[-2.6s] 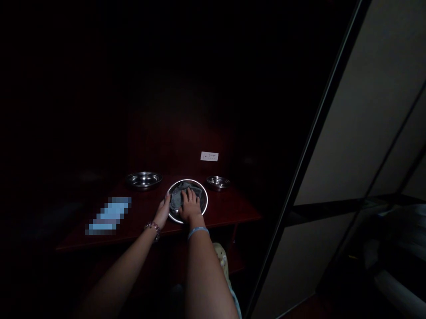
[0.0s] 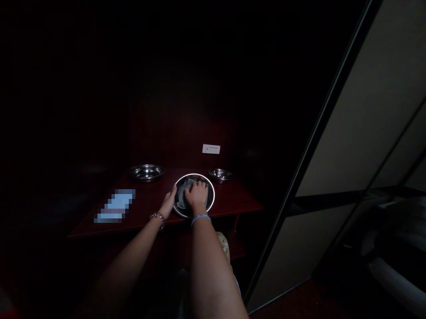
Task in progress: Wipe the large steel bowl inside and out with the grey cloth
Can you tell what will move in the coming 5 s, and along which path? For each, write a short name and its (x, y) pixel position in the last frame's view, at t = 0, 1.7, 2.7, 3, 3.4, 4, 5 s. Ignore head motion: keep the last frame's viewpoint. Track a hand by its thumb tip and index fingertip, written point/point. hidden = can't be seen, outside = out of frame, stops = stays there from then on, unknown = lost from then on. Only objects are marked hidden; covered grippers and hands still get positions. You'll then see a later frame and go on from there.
right hand: (188, 187)/(193, 183) (184, 198)/(189, 181) (182, 193)/(178, 188) (185, 191)/(182, 187) (179, 200)/(178, 188) (179, 197)/(177, 188) (185, 192)/(186, 187)

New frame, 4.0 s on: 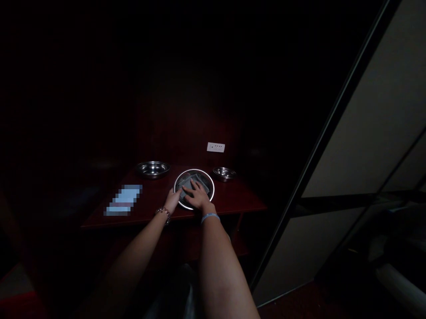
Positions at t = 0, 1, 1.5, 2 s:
right hand: (183, 195)/(182, 186) (189, 190)/(190, 185) (194, 188)/(194, 182) (196, 184)/(197, 176)

